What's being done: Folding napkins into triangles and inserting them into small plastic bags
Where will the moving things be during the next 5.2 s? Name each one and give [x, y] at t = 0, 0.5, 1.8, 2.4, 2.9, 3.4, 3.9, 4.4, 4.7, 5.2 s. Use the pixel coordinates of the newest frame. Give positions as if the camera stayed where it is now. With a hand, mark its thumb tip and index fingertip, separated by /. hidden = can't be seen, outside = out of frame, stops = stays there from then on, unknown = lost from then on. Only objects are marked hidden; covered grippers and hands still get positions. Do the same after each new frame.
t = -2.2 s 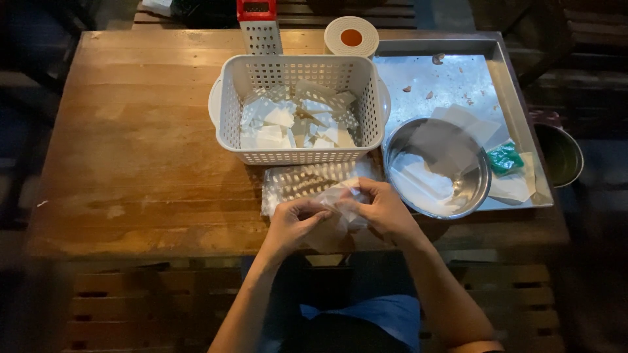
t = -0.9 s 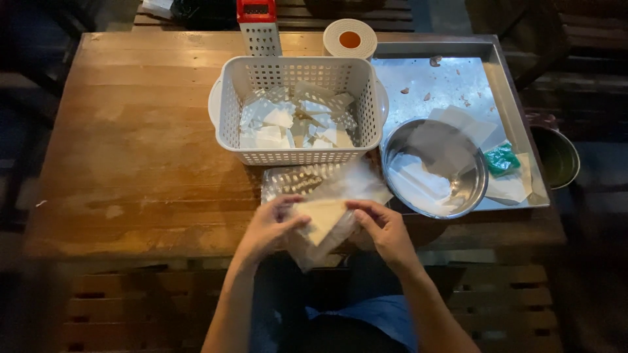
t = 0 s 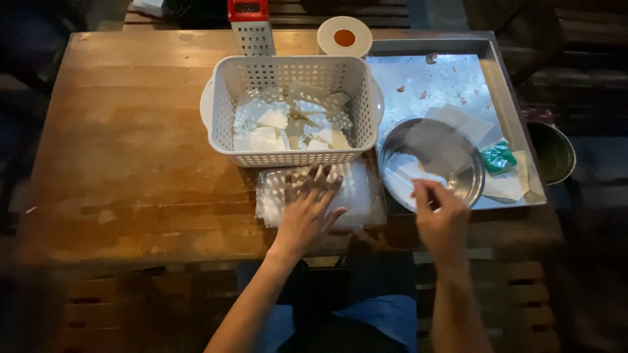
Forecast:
small clear plastic bag: hidden [427, 176] [325, 224] [320, 228] [321, 225] [321, 233] [313, 231] stops
left hand: [343, 210]/[338, 176] [346, 216]/[344, 186] [334, 199]/[340, 199] [329, 220]/[326, 218] [316, 214]/[319, 215] [322, 226]/[321, 227] [313, 222]/[314, 226] [301, 225]/[304, 229] stops
right hand: [415, 189]/[413, 182] [414, 181]/[420, 162] [325, 272]/[322, 263] [345, 209]/[352, 215] [349, 195]/[347, 198] [350, 216]/[344, 207] [342, 226]/[342, 209] [314, 141]/[315, 136] [304, 130]/[299, 119] [308, 123]/[308, 114]

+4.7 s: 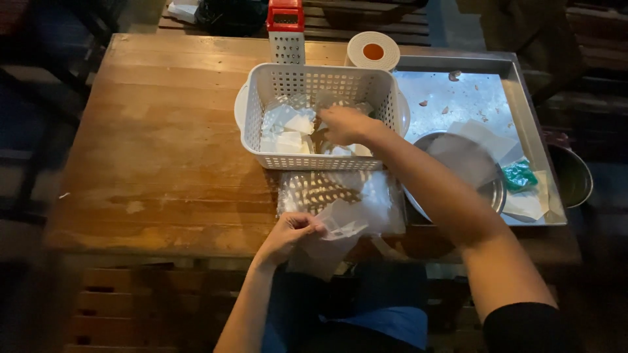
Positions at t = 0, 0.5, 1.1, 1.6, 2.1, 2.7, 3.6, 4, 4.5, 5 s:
triangular folded napkin: hidden [324, 136] [373, 111] [397, 176] [397, 156] [372, 175] [358, 189] [360, 186] [347, 205] [349, 214]
right hand: [327, 136]/[322, 126] [332, 129]/[332, 121] [395, 110]/[394, 101] [413, 150]/[407, 153] [408, 161]/[386, 152] [382, 190]/[386, 167] [387, 190]/[383, 181] [387, 192]/[387, 183] [376, 204]/[375, 196] [369, 206]/[365, 194]

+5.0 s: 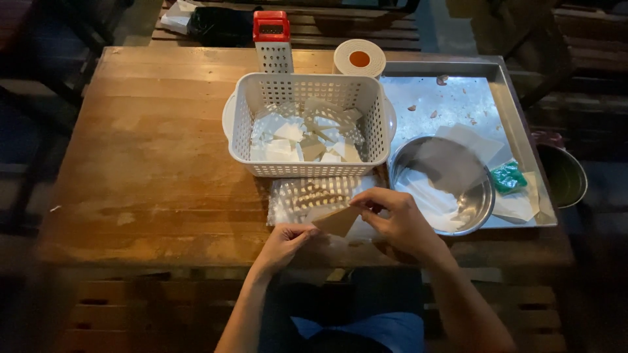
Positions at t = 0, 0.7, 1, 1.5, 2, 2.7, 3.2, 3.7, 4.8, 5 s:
small clear plastic bag: [322, 245] [324, 245] [325, 244] [330, 233] [331, 223] [329, 213] [338, 216] [326, 207] [336, 208] [336, 208]
triangular folded napkin: [338, 222] [322, 245] [322, 246] [321, 243] [318, 239] [314, 234] [326, 235] [324, 210] hidden hidden
left hand: [313, 232]/[322, 233] [320, 230]/[326, 231] [322, 225]/[327, 225] [325, 219]/[326, 213] [322, 224]/[327, 217] [316, 225]/[319, 218] [321, 234]/[321, 224] [289, 199]/[283, 183] [325, 234]/[320, 230] [331, 229]/[330, 203]
right hand: [357, 213]/[353, 201] [330, 220]/[334, 215] [339, 212]/[336, 215] [342, 207]/[342, 208] [346, 207]/[347, 209] [391, 181]/[394, 179] [350, 235]/[338, 219] [360, 225]/[361, 201] [341, 229]/[350, 233] [342, 224]/[348, 195]

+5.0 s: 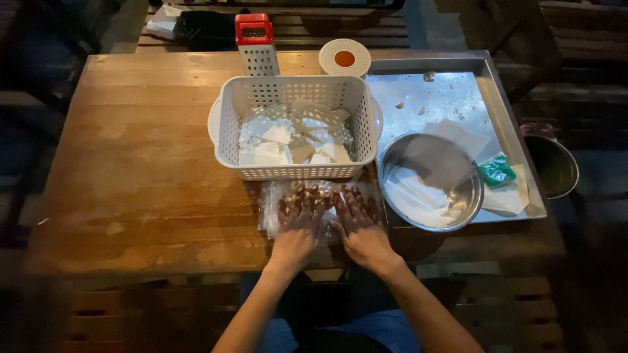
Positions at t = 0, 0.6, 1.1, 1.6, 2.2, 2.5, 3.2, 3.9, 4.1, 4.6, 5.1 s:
small clear plastic bag: hidden hidden hidden hidden hidden [421, 180] [321, 250] [316, 247] [318, 245] [320, 247] [315, 235]
left hand: [323, 229]/[321, 203] [324, 229]/[323, 202] [330, 229]/[319, 199] [328, 230]/[321, 203] [328, 232]/[321, 207] [326, 232]/[321, 206] [332, 221]/[341, 220] [319, 226]/[324, 232] [318, 226]/[322, 232] [325, 240]/[328, 239] [312, 229]/[316, 230]
right hand: [334, 223]/[339, 194] [360, 227]/[361, 204] [411, 194]/[415, 190] [411, 192]/[415, 188] [412, 193]/[414, 190] [422, 181]/[422, 177] [324, 295]/[316, 283] [340, 220]/[343, 216] [345, 213]/[345, 214] [342, 228]/[342, 225] [344, 234]/[346, 227]

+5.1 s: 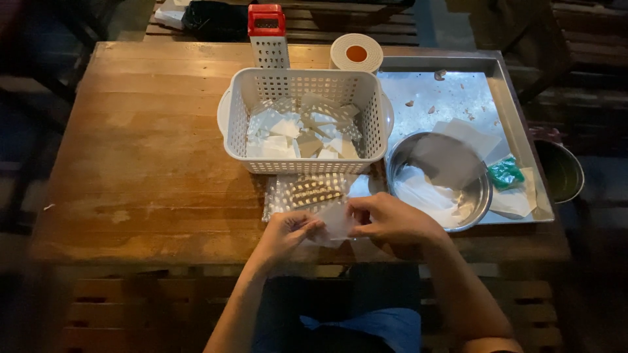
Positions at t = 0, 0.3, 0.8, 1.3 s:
left hand: [319, 224]/[323, 226] [310, 221]/[315, 225] stops
right hand: [352, 230]/[354, 223] [350, 151]/[351, 150] [315, 139]/[311, 137] [311, 144]/[311, 145]

